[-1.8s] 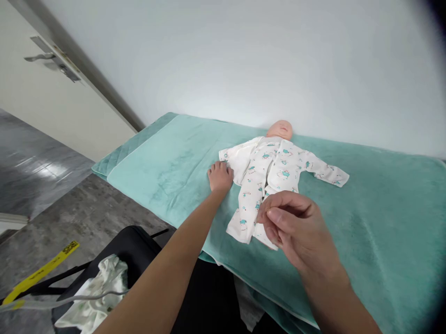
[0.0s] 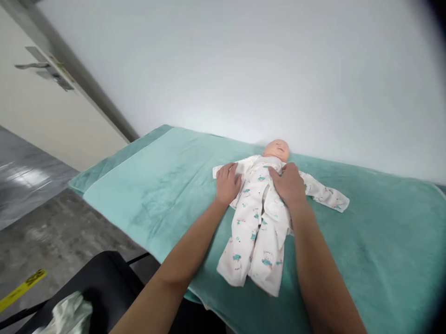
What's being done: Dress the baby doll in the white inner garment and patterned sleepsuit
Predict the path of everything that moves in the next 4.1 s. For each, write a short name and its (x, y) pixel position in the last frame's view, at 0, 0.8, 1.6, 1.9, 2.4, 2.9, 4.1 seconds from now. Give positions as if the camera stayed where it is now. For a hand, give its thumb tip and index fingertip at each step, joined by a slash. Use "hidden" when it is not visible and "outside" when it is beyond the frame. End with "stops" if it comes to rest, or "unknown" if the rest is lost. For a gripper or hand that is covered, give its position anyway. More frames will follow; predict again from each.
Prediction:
left hand: (241, 173)/(238, 162) (277, 161)/(284, 163) (269, 160)/(272, 161) (267, 159)/(270, 159) (268, 159)/(275, 158) (271, 160)/(273, 163) (277, 157)/(278, 157)
right hand: (271, 167)/(281, 168) (286, 159)/(284, 165) (283, 160)/(283, 162) stops

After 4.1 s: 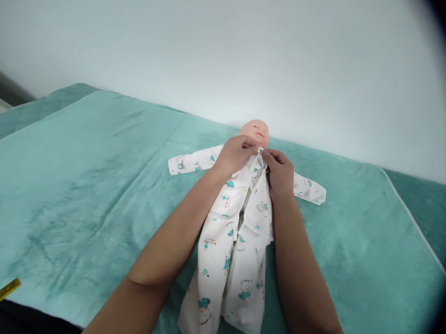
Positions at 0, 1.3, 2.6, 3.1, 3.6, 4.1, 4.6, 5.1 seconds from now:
left hand: (258, 149)/(260, 149) (254, 153)/(256, 152) (253, 153)/(257, 149) (255, 149)/(256, 153) (251, 153)/(258, 145) stops

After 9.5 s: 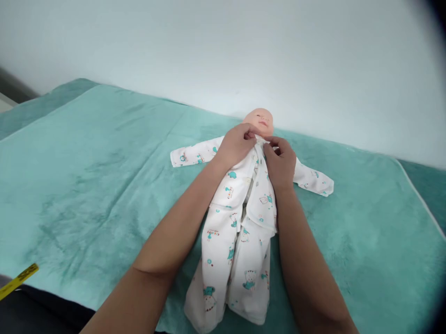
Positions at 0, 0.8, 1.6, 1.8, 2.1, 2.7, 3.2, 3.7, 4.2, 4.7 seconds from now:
left hand: (252, 143)/(260, 138) (255, 164)/(254, 165) (255, 161)/(254, 165) (254, 160)/(252, 164) (252, 160)/(250, 162) (254, 160)/(252, 162) (246, 152)/(244, 156) (255, 157)/(255, 160) (256, 157)/(255, 159) (259, 164)/(261, 162)
right hand: (268, 148)/(264, 143) (258, 178)/(261, 173) (258, 180)/(261, 175) (258, 184)/(257, 172) (257, 177)/(258, 175) (261, 163)/(261, 167) (255, 175)/(258, 176) (263, 161)/(262, 163) (260, 165)/(261, 167) (264, 162)/(265, 165)

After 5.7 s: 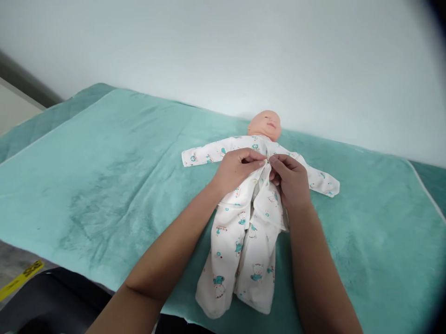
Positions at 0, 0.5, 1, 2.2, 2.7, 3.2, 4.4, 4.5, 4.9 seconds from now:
left hand: (265, 161)/(266, 162) (265, 161)/(266, 163) (258, 165)/(265, 161) (258, 162)/(263, 162) (257, 165)/(262, 165) (256, 160)/(259, 151) (257, 159)/(255, 152) (259, 159)/(255, 151) (259, 160)/(260, 152)
right hand: (272, 157)/(269, 163) (264, 168)/(269, 161) (263, 168)/(271, 163) (262, 168)/(269, 161) (263, 169)/(270, 163) (260, 167)/(268, 161) (264, 161)/(266, 160) stops

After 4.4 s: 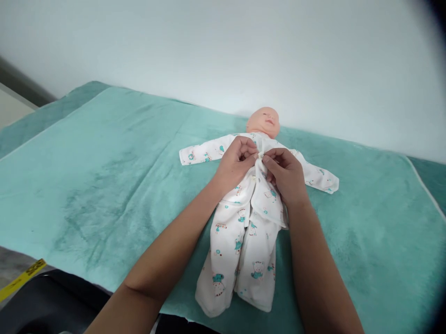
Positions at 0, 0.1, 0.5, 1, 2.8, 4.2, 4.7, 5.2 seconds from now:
left hand: (257, 156)/(254, 149) (258, 156)/(255, 148) (259, 158)/(260, 150) (258, 156)/(260, 152) (250, 158)/(257, 158) (259, 183)/(252, 185) stops

